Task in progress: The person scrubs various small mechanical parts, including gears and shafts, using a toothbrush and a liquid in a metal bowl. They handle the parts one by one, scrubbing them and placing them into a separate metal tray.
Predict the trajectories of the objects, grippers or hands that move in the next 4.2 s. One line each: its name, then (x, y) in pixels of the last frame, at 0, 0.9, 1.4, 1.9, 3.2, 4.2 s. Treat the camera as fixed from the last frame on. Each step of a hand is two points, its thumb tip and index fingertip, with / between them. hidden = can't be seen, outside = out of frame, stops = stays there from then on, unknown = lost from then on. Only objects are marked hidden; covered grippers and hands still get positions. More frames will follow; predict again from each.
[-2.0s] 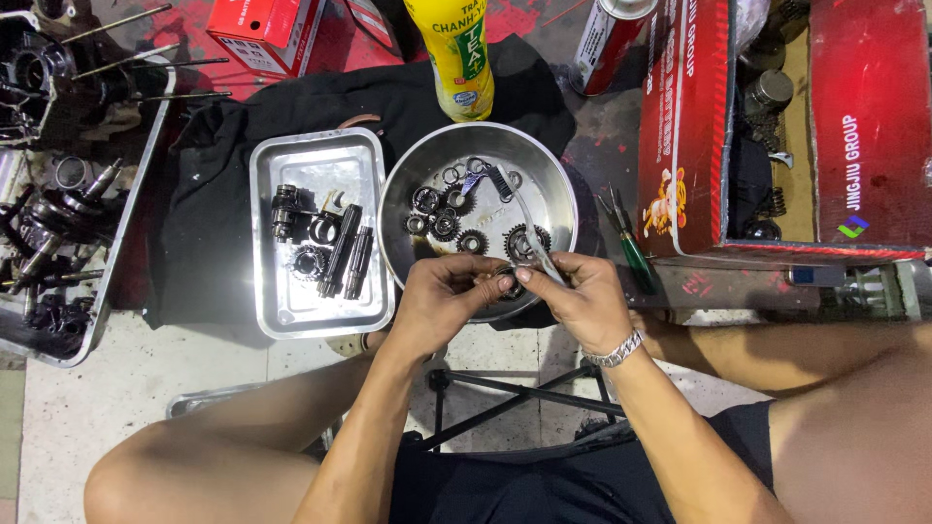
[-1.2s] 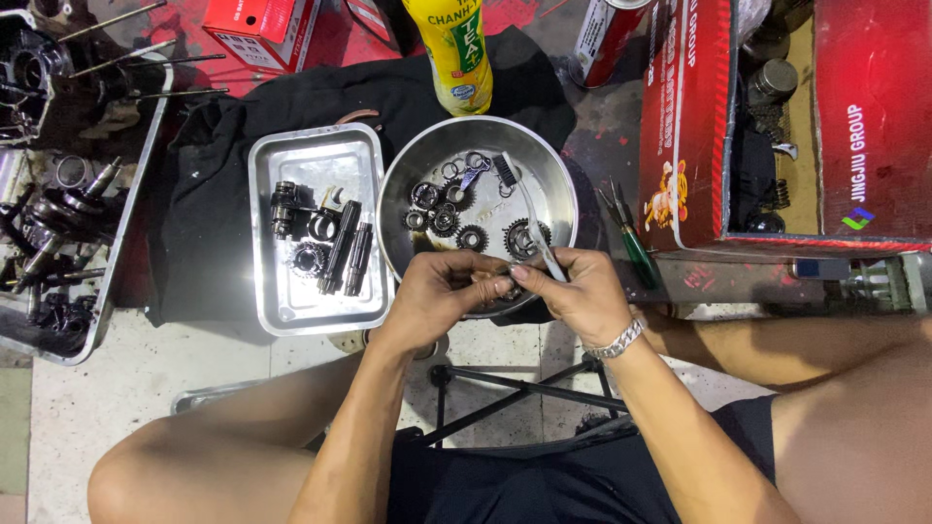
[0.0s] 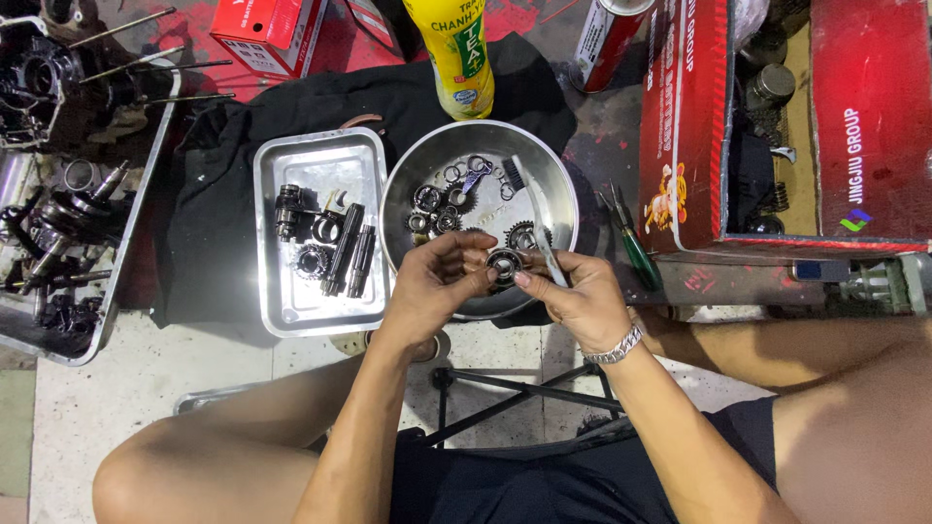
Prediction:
grey toothbrush: (540, 226) (536, 231) (528, 235) (530, 239) (525, 268) (578, 218)
steel ball bearing: (504, 266) (503, 272) (497, 279) (482, 266) (454, 238) (503, 254)
left hand: (495, 280)/(492, 247) (495, 292)/(490, 248) (496, 285)/(485, 248) (479, 272)/(471, 240) (457, 239)/(441, 219) (495, 264)/(490, 236)
right hand: (522, 280)/(519, 264) (520, 283)/(518, 270) (513, 288)/(510, 274) (514, 284)/(513, 267) (527, 302)/(523, 312) (527, 268)/(518, 254)

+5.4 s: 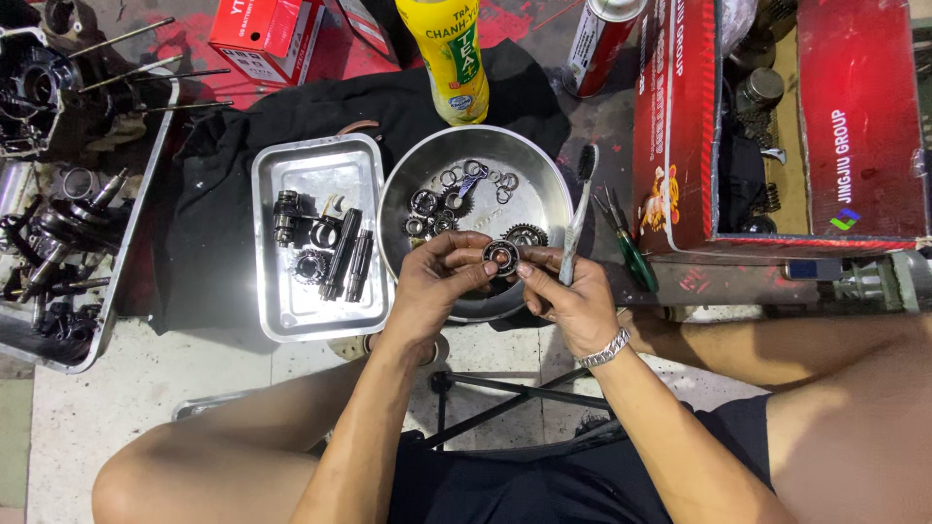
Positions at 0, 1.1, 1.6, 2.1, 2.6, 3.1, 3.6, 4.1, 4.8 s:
grey toothbrush: (577, 220) (505, 245) (495, 251) (496, 255) (493, 251) (512, 255) (513, 255) (522, 249) (510, 276)
steel ball bearing: (501, 258) (467, 234) (463, 233) (460, 233) (460, 234) (403, 234) hidden hidden (309, 307)
small dark gear: (470, 248) (470, 248) (470, 248) (470, 248) (470, 248) (470, 248) (470, 248) (470, 248) (443, 258)
left hand: (494, 270)/(488, 245) (446, 242)/(465, 220) (445, 240)/(458, 221) (441, 238)/(456, 220) (445, 241)/(456, 224) (403, 227)/(422, 208) (332, 279)/(322, 278) (332, 263)/(320, 248) (452, 277)/(434, 245)
right hand: (524, 270)/(517, 257) (531, 272)/(532, 261) (513, 288)/(515, 274) (514, 285)/(515, 272) (512, 280)/(513, 267) (526, 278)/(528, 273) (527, 277)/(529, 275) (535, 270)/(537, 271) (527, 294)/(529, 273)

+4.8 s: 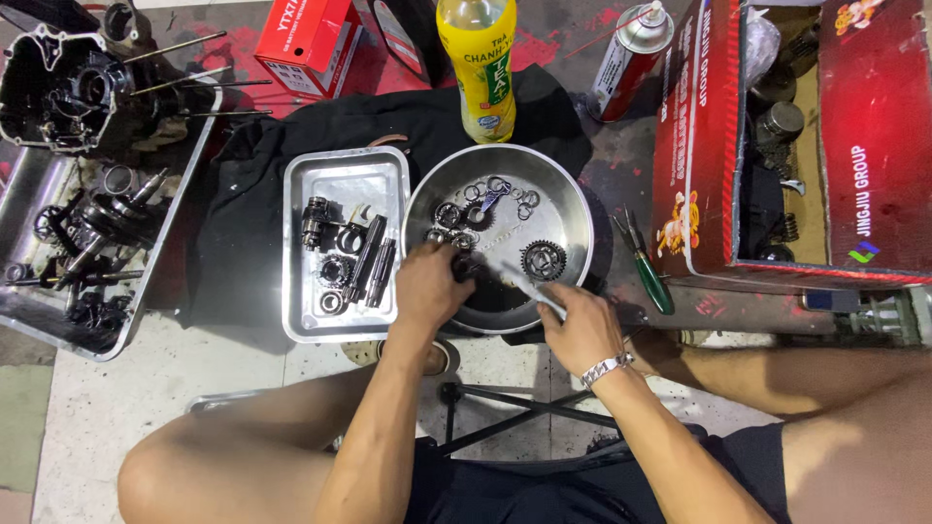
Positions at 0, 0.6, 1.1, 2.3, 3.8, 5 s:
grey toothbrush: (527, 288) (518, 268) (506, 276) (515, 277) (528, 299) (544, 313)
small dark gear: (465, 266) (477, 247) (475, 244) (478, 265) (484, 277) (499, 279)
left hand: (469, 287)/(454, 255) (465, 258)/(469, 240) (464, 242)/(479, 238) (463, 253)/(473, 251) (468, 268)/(479, 266) (484, 269)/(490, 256)
right hand: (542, 306)/(545, 286) (539, 305)/(537, 280) (523, 307)/(522, 276) (535, 304)/(529, 277) (540, 320)/(536, 293) (556, 342)/(556, 313)

